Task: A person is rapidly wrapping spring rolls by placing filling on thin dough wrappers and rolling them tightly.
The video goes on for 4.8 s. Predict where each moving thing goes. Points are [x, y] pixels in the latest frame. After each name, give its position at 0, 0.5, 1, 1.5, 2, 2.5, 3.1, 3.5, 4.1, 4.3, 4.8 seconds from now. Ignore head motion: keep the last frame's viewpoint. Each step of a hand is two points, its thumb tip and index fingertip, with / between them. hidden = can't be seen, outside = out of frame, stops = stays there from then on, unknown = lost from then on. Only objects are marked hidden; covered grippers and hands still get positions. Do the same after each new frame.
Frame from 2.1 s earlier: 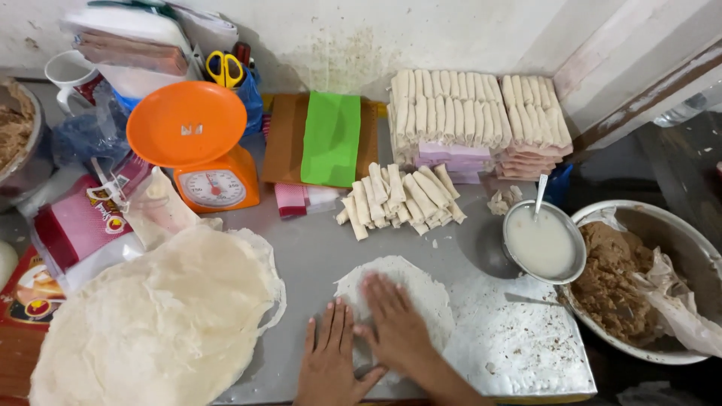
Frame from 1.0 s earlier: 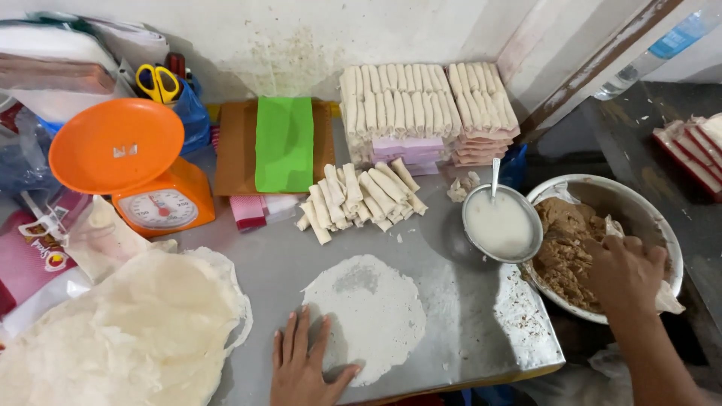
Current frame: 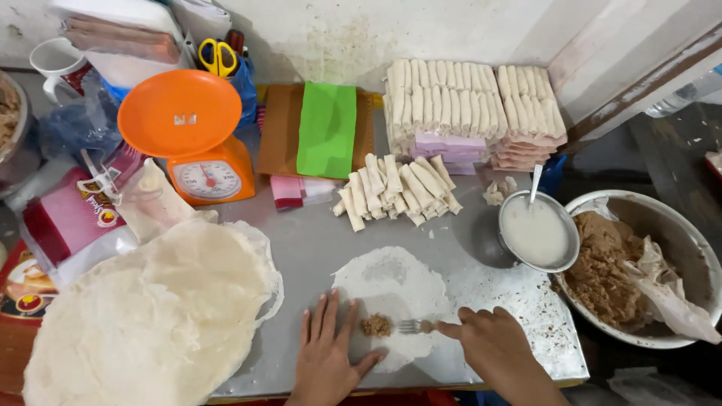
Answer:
thin spring roll wrapper: [391, 302] [394, 302] [393, 279] [394, 286] [394, 286] [380, 298] [383, 296] [384, 287] [390, 271] [398, 225] [405, 172]
metal fork: [426, 327] [482, 311] [540, 295] stops
left hand: [382, 352]/[356, 300] [359, 358]/[363, 349] [381, 309]/[388, 284] [370, 314]/[373, 293] [350, 302]/[365, 296] [364, 346]/[377, 320] [374, 323]/[378, 311] [375, 302]/[375, 291] [378, 279]/[381, 268] [352, 281]/[346, 253] [198, 275]/[204, 265]
right hand: [481, 340]/[432, 321] [588, 316]/[552, 302] [421, 306]/[419, 287] [429, 334]/[413, 306] [443, 320]/[431, 303] [391, 351]/[383, 328] [392, 326]/[386, 309] [395, 305]/[391, 290] [398, 280]/[392, 262] [420, 242]/[417, 225] [366, 261]/[364, 244]

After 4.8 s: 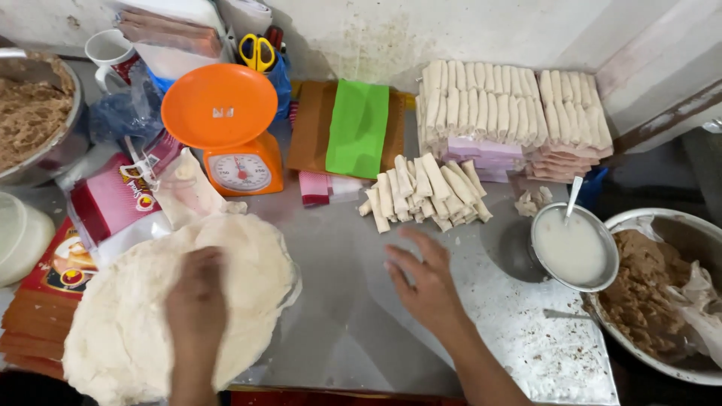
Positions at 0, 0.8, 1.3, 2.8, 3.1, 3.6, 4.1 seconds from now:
metal fork: [567, 315] [567, 315] [567, 315] [567, 315] [568, 321] [611, 321] [655, 321]
torn spring roll wrapper: [243, 265] [404, 292] [543, 299] hidden hidden hidden hidden
left hand: [225, 263]/[231, 254] [371, 294]/[369, 288] [209, 268]/[177, 276] [393, 356]/[380, 336] [395, 369]/[398, 352] [382, 353]/[394, 350] [386, 355]/[396, 350]
right hand: [390, 263]/[388, 246] [425, 303]/[423, 308] [570, 302]/[565, 269] [388, 295]/[398, 258] [554, 336]/[551, 320] [667, 319]/[661, 294] [710, 346]/[675, 330]

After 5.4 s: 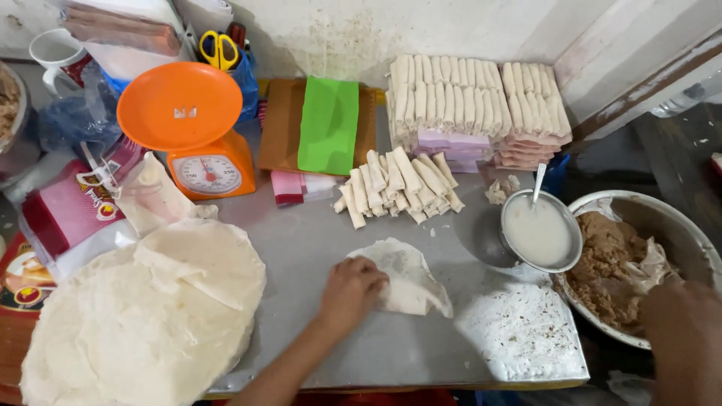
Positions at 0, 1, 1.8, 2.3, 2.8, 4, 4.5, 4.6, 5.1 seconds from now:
thin spring roll wrapper: [402, 282] [385, 277] [380, 285] [379, 282] [381, 283] [331, 250] [322, 198] stops
thin spring roll wrapper: [200, 262] [200, 262] [200, 262] [200, 262] [200, 262] [200, 262] [270, 266] [352, 342] [391, 291]
left hand: [379, 284]/[385, 282] [347, 304]/[361, 288] [355, 333]/[367, 306] [370, 300]/[371, 303] [361, 291]/[370, 285] [252, 283]/[245, 262] [275, 299]/[279, 298] [335, 337]/[349, 332] [371, 279]/[368, 260]
right hand: [641, 304]/[640, 301] [421, 326]/[412, 296] [393, 334]/[386, 314] [391, 301]/[380, 296] [392, 288]/[392, 281] [352, 274]/[342, 255] [338, 332]/[340, 270] [356, 368]/[350, 307] [508, 262]/[530, 236]

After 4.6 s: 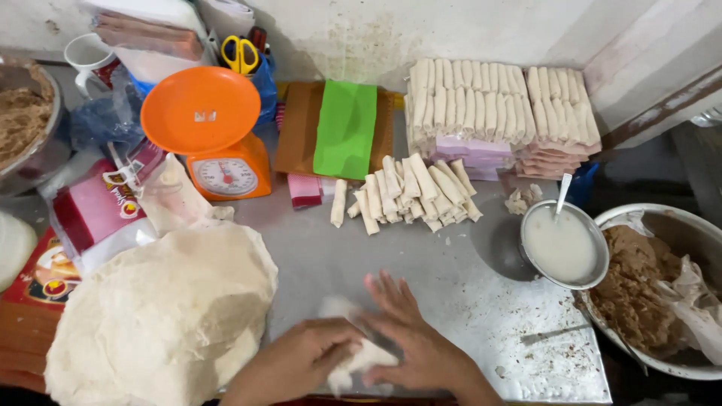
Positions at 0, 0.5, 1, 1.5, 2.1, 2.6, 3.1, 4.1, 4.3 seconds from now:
metal fork: [554, 333] [554, 333] [554, 333] [554, 333] hidden hidden [421, 324] hidden hidden
thin spring roll wrapper: [361, 347] [401, 297] [377, 306] [375, 293] [384, 308] [384, 308] [385, 300] [404, 292] [402, 289]
left hand: [345, 342]/[359, 337] [383, 284]/[380, 265] [389, 372]/[390, 352] [376, 364]/[385, 360] [371, 358]/[382, 357] [379, 364]/[384, 357] [381, 364]/[384, 361] [391, 303]/[391, 289] [385, 283]/[380, 255]
right hand: [365, 373]/[360, 311] [525, 272]/[549, 245] [385, 299]/[401, 259] [388, 331]/[392, 292] [647, 312]/[649, 310] [634, 302]/[636, 314] [481, 348]/[434, 324] [673, 310]/[677, 327] [612, 326]/[609, 317]

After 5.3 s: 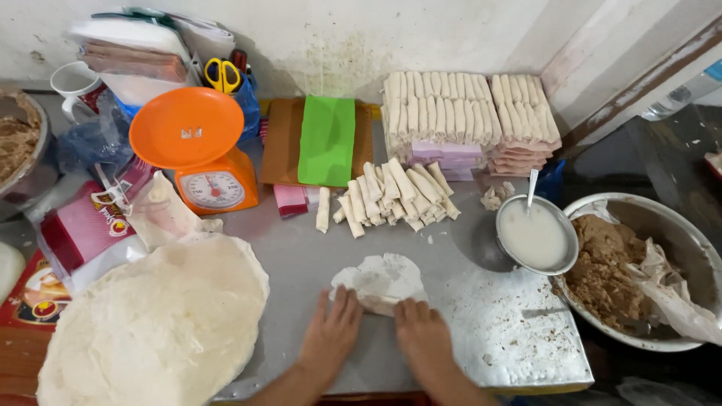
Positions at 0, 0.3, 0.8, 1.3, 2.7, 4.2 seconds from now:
thin spring roll wrapper: [379, 286] [382, 296] [377, 302] [380, 315] [375, 289] [303, 211]
left hand: [349, 319]/[353, 303] [345, 323]/[357, 310] [365, 345]/[376, 321] [371, 340]/[380, 331] [338, 318]/[360, 284] [170, 330]/[133, 327]
right hand: [411, 325]/[404, 307] [435, 340]/[411, 311] [391, 349]/[384, 316] [395, 342]/[387, 327] [393, 288]/[381, 275] [448, 297]/[440, 291]

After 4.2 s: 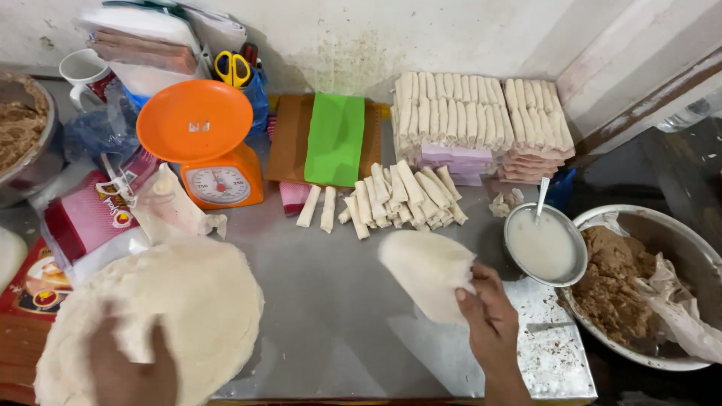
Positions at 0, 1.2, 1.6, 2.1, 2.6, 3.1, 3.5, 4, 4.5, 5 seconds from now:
thin spring roll wrapper: [429, 271] [408, 296] [408, 295] [387, 332] [386, 318] [374, 332] [404, 317] [404, 277] [387, 304] [389, 296]
round dough wrapper sheet: hidden hidden hidden [360, 315] [359, 322] [351, 340] [192, 296] stops
left hand: [173, 319]/[137, 314] [360, 319]/[364, 303] [367, 317]/[371, 305] [349, 309]/[347, 320] [351, 314]/[352, 303] [341, 302]/[342, 293] [256, 326]/[268, 318] [356, 298]/[383, 288] [377, 344]/[370, 341] [355, 335]/[342, 325]
right hand: [453, 297]/[446, 292] [381, 317]/[376, 308] [369, 319]/[373, 316] [389, 316]/[397, 307] [390, 312]/[391, 312] [392, 310]/[395, 298] [402, 333]/[393, 320] [467, 314]/[448, 301] [518, 275]/[533, 249] [354, 298]/[362, 261]

